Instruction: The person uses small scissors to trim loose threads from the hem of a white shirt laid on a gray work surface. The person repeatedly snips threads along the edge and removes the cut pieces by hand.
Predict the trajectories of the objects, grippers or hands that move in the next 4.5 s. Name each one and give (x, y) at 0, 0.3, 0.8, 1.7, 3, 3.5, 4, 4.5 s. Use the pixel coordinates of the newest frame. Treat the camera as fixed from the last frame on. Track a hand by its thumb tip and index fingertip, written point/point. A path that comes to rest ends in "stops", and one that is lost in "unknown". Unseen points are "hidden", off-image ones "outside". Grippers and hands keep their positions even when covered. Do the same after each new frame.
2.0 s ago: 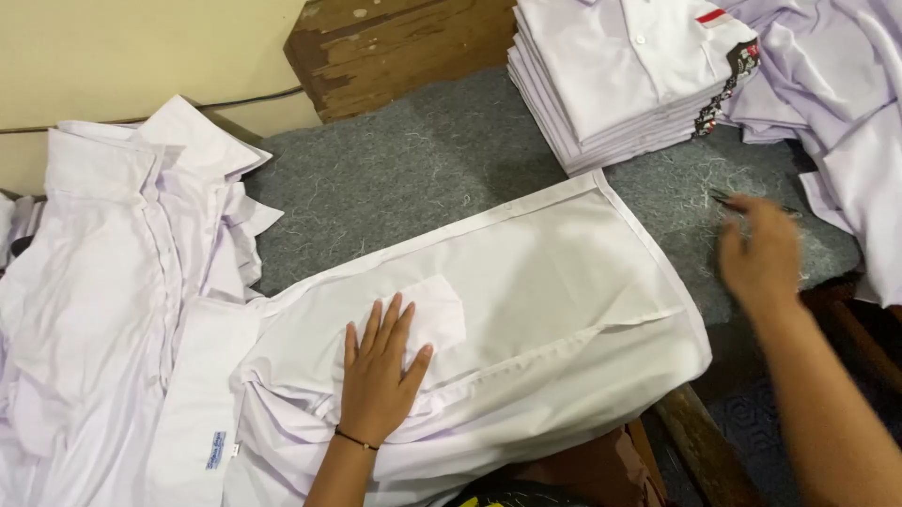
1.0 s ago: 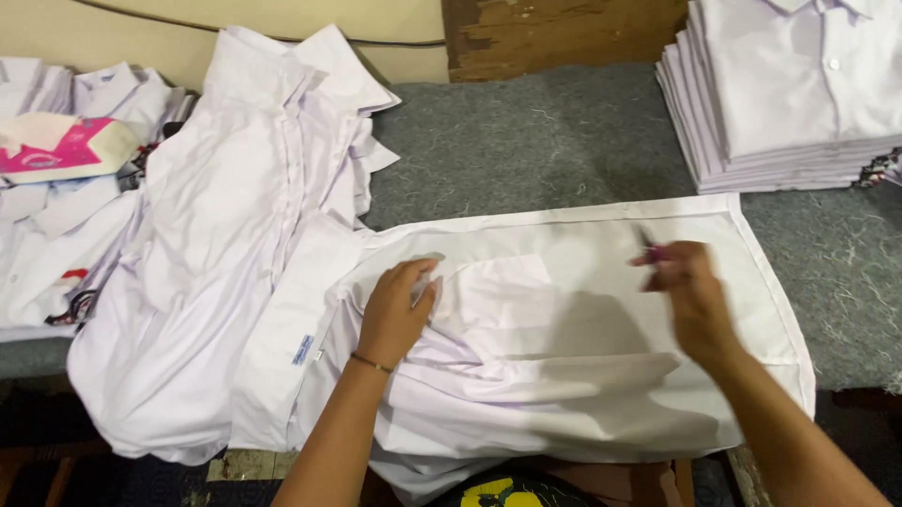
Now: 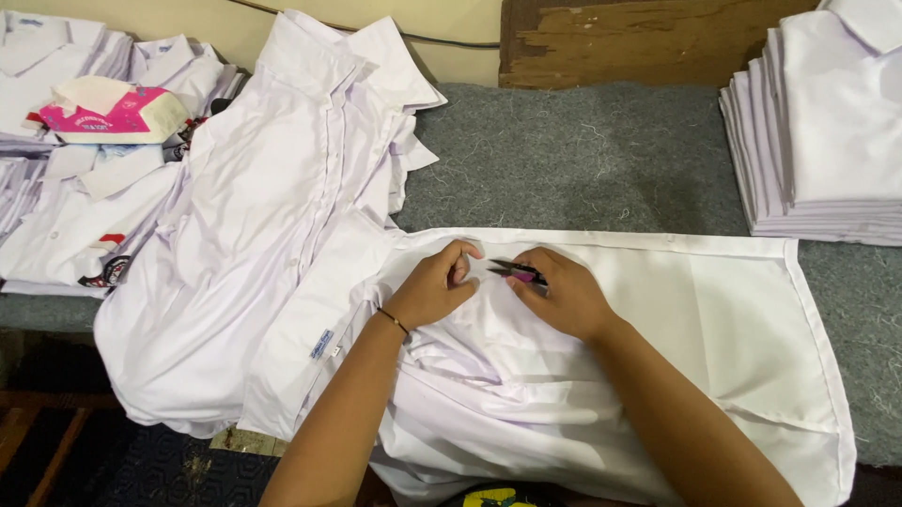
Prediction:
black and pink thread snips: (519, 272) (514, 277) (509, 277) (481, 286) (532, 248) (517, 264) (513, 267) (525, 306)
left hand: (473, 284)/(474, 265) (474, 272)/(472, 277) (476, 272)/(474, 278) (449, 248)/(452, 254) (444, 233)/(449, 181) (472, 342)/(471, 335) (473, 335)/(478, 330) (475, 335)/(473, 332)
right hand: (511, 278)/(516, 261) (509, 282)/(513, 268) (504, 282)/(509, 269) (474, 290)/(480, 276) (528, 248)/(523, 243) (510, 262)/(508, 258) (508, 268)/(503, 263) (511, 315)/(506, 305)

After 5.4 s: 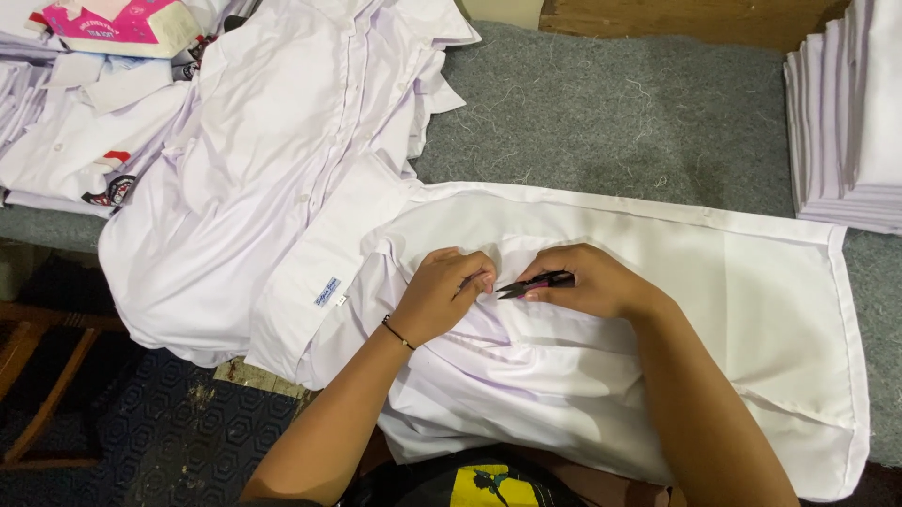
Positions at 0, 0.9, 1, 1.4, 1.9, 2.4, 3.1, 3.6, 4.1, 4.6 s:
black and pink thread snips: (536, 283) (560, 216) (579, 198) (622, 172) (606, 176) (618, 124) (595, 161) (582, 169) (584, 170) (606, 150)
white shirt: (557, 331) (562, 335) (562, 335) (562, 335) (562, 330) (562, 322) (575, 278) stops
left hand: (491, 276)/(490, 286) (480, 196)/(487, 195) (486, 165)/(495, 165) (485, 169)/(499, 141) (480, 194)/(486, 184) (543, 196)/(547, 176) (547, 164)/(545, 163) (549, 161)/(545, 164) (551, 151)/(547, 158) (552, 169)/(556, 157)
right hand: (527, 295)/(520, 287) (564, 220)/(555, 220) (585, 204)/(575, 201) (631, 177)/(614, 177) (612, 185)/(602, 183) (621, 129)/(616, 127) (584, 170)/(581, 153) (575, 178)/(569, 168) (573, 174)/(571, 168) (597, 153)/(596, 144)

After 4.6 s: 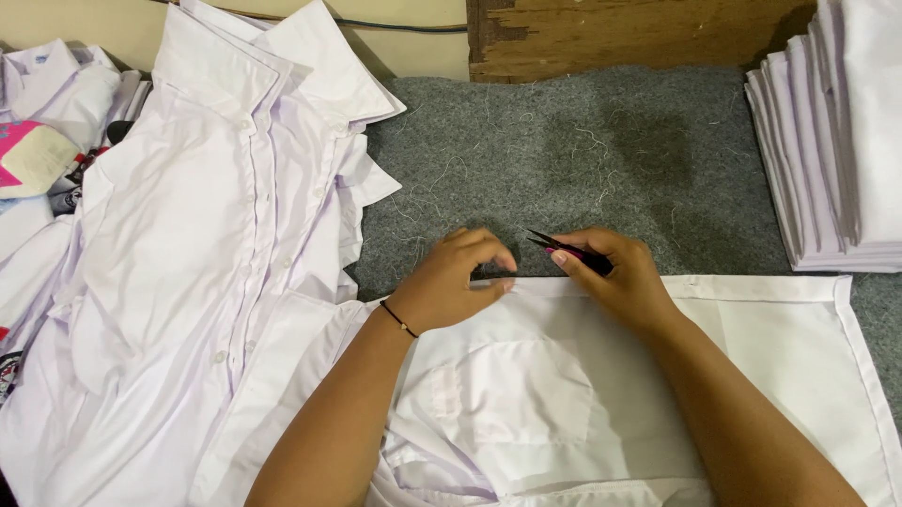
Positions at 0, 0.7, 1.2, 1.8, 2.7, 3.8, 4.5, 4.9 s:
black and pink thread snips: (567, 249) (567, 270) (563, 284) (566, 278) (546, 298) (544, 296) (539, 295) (539, 303)
left hand: (507, 284)/(509, 268) (505, 287)/(505, 283) (505, 276)/(505, 276) (509, 291)/(510, 280) (509, 299)/(513, 291) (511, 289)/(515, 290) (504, 277)/(511, 283) (504, 274)/(511, 282)
right hand: (557, 256)/(554, 240) (556, 282)/(550, 262) (555, 297)/(548, 283) (562, 291)/(554, 277) (564, 292)/(572, 324) (565, 294)/(570, 322) (552, 297)/(547, 309) (549, 316)/(546, 306)

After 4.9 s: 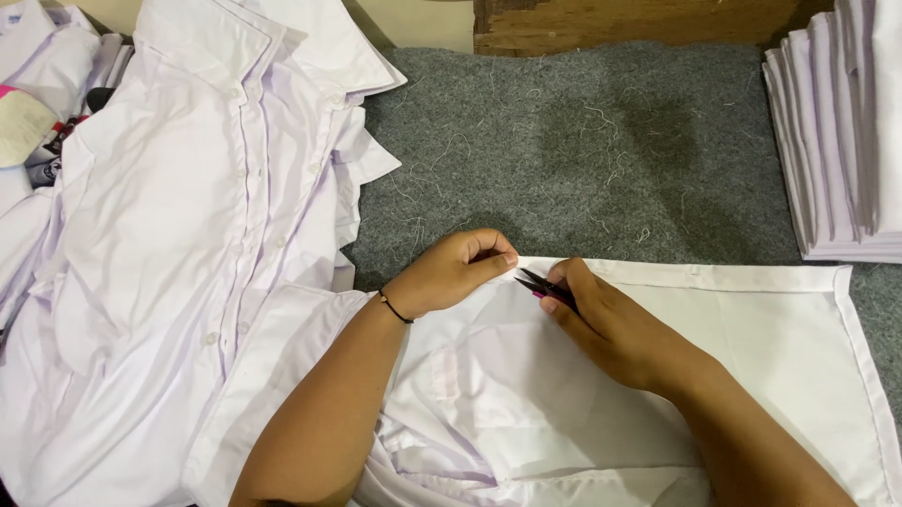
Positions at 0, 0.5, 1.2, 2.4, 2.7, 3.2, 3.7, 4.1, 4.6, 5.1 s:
left hand: (510, 258)/(517, 266) (513, 255)/(517, 264) (521, 270)/(522, 269) (511, 274)/(515, 275) (506, 264)/(513, 270) (504, 264)/(509, 267) (507, 262)/(514, 236) (507, 260)/(517, 228) (510, 263)/(512, 224) (508, 264)/(511, 233)
right hand: (556, 303)/(552, 292) (550, 300)/(549, 290) (565, 288)/(545, 310) (537, 298)/(543, 294) (531, 302)/(542, 281) (531, 293)/(540, 285) (536, 293)/(539, 282) (535, 292)/(542, 278) (539, 290)/(543, 278) (542, 288)/(543, 278)

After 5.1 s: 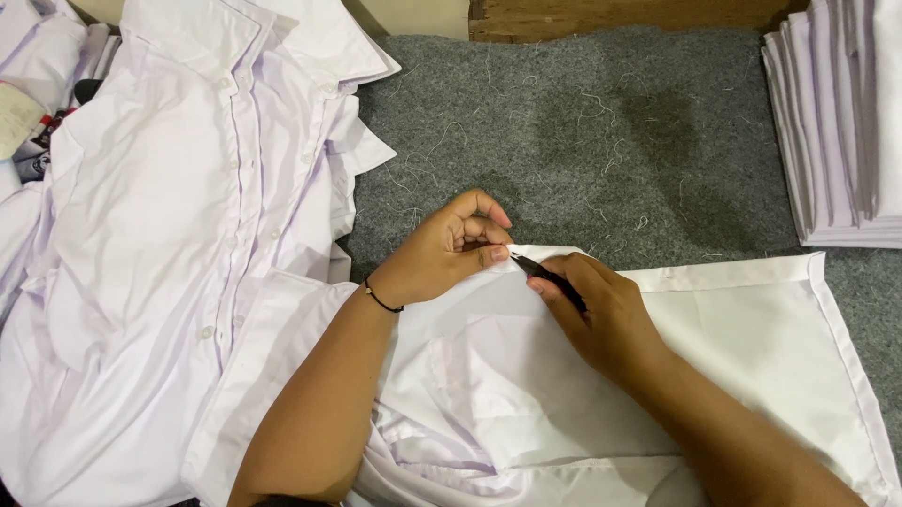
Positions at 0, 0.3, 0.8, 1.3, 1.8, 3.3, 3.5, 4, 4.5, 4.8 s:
black and pink thread snips: (547, 276) (548, 276) (570, 257) (564, 268) (558, 269) (549, 262) (548, 262) (549, 265) (561, 254) (563, 251)
left hand: (505, 253)/(507, 222) (506, 255)/(505, 223) (511, 252)/(521, 239) (513, 260)/(517, 244) (502, 261)/(502, 258) (514, 248)/(516, 249) (514, 248)/(516, 250) (510, 242)/(517, 247) (484, 225)/(482, 216) (500, 237)/(504, 227)
right hand: (538, 277)/(540, 267) (536, 278)/(541, 267) (563, 260)/(564, 251) (553, 276)/(563, 259) (545, 282)/(558, 263) (545, 271)/(550, 264) (543, 269)/(548, 265) (542, 270)/(547, 265) (551, 255)/(555, 251) (553, 256)/(555, 249)

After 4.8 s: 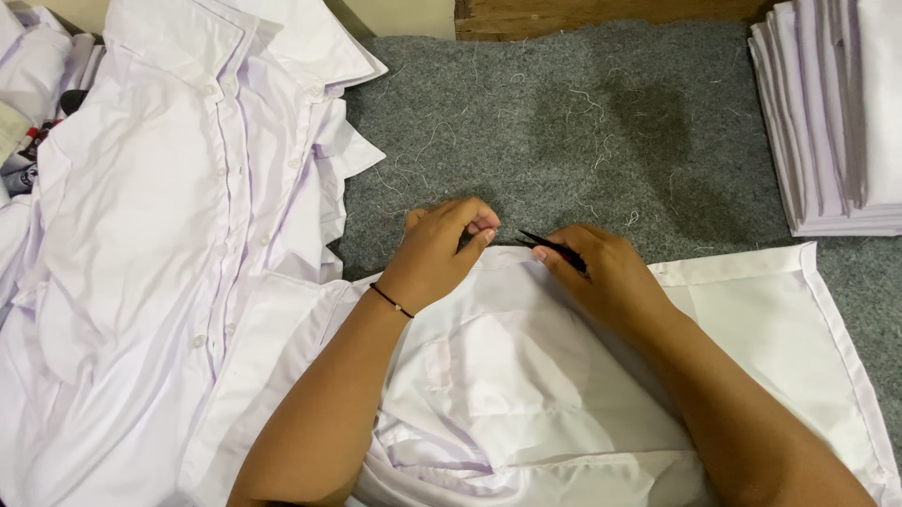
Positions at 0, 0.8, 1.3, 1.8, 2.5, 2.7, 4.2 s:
black and pink thread snips: (552, 248) (558, 240) (549, 261) (548, 260) (540, 275) (540, 274) (529, 265)
left hand: (489, 236)/(493, 225) (493, 265)/(497, 244) (499, 279)/(498, 260) (502, 282)/(505, 270) (499, 273)/(504, 266) (500, 274)/(503, 265) (497, 251)/(504, 259)
right hand: (542, 253)/(544, 246) (547, 242)/(551, 236) (526, 269)/(535, 257) (530, 270)/(532, 258) (544, 284)/(543, 288) (545, 283)/(544, 289) (545, 256)/(524, 275)

